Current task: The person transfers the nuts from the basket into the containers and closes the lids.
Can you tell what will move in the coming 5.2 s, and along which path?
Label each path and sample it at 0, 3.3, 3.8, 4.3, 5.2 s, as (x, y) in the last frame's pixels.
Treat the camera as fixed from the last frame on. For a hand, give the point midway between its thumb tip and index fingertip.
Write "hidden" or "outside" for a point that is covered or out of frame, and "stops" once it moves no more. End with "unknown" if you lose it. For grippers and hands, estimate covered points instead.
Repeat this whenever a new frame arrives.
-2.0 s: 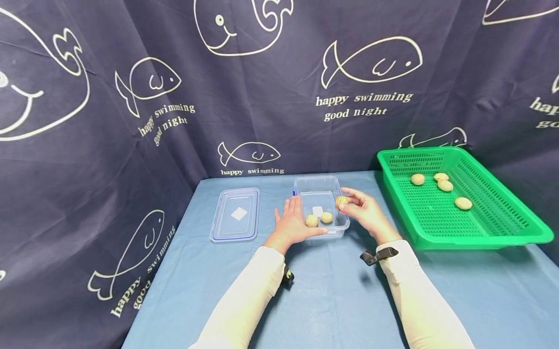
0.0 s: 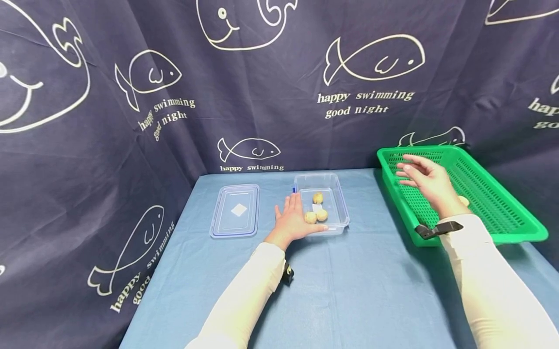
round tan nut: (463, 201) hidden hidden hidden (427, 173)

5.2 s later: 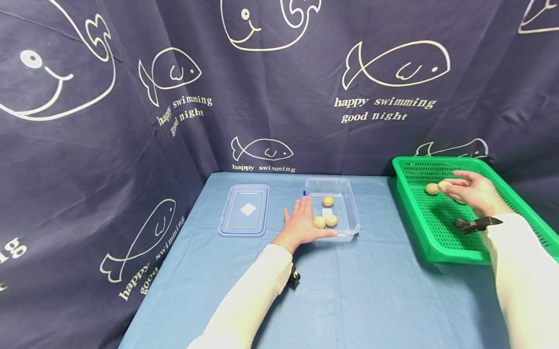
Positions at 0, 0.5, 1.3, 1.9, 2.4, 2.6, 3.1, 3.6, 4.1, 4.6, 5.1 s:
round tan nut: (445, 185) (426, 183) (396, 181) (371, 187) (358, 194) (355, 196) (341, 215) stops
right hand: (452, 180) (435, 177) (404, 174) (378, 180) (365, 187) (361, 190) (358, 196) (364, 189) (390, 166) (423, 156) (432, 165)

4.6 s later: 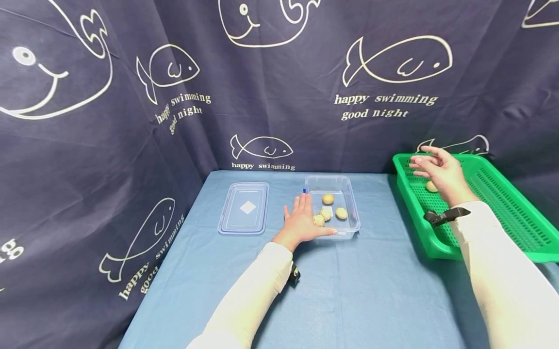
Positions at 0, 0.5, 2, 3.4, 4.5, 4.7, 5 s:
round tan nut: (431, 186) (431, 186) (432, 186) (430, 177) (419, 166) (412, 166) (400, 168)
right hand: (424, 154) (433, 163) (442, 180) (432, 175) (423, 164) (416, 163) (406, 164)

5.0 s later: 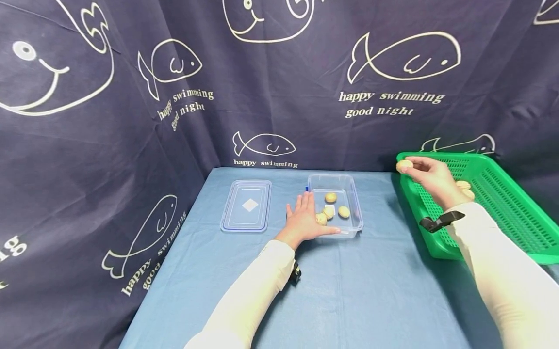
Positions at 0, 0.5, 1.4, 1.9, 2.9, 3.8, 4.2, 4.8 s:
round tan nut: (404, 167) (392, 168) (366, 183) (356, 191) (334, 215) stops
right hand: (411, 163) (398, 165) (372, 181) (362, 189) (365, 183) (430, 155) (449, 156) (477, 161)

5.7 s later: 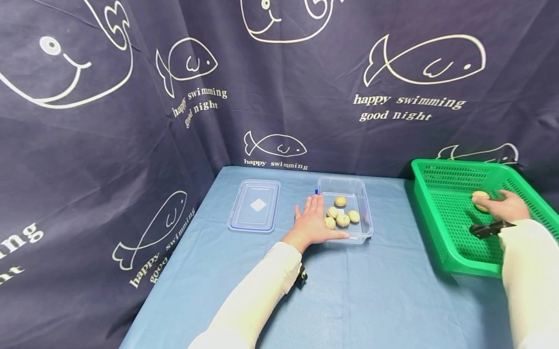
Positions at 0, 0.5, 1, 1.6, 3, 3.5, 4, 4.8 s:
round tan nut: (482, 205) (477, 205) (477, 196) (477, 185) (435, 169) (419, 168) (407, 169) (384, 171)
right hand: (500, 194) (484, 201) unknown

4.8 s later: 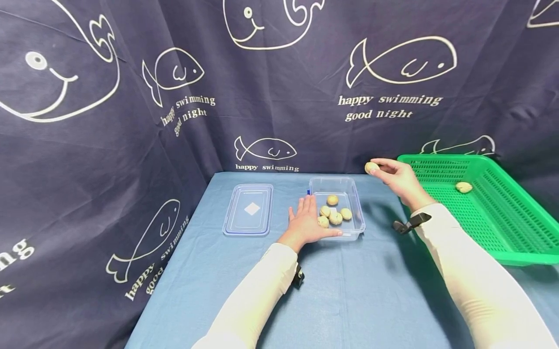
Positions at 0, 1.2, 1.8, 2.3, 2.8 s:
round tan nut: (371, 168) (344, 189) (325, 206) stops
right hand: (377, 165) (354, 176) (368, 167) (398, 156) (428, 150)

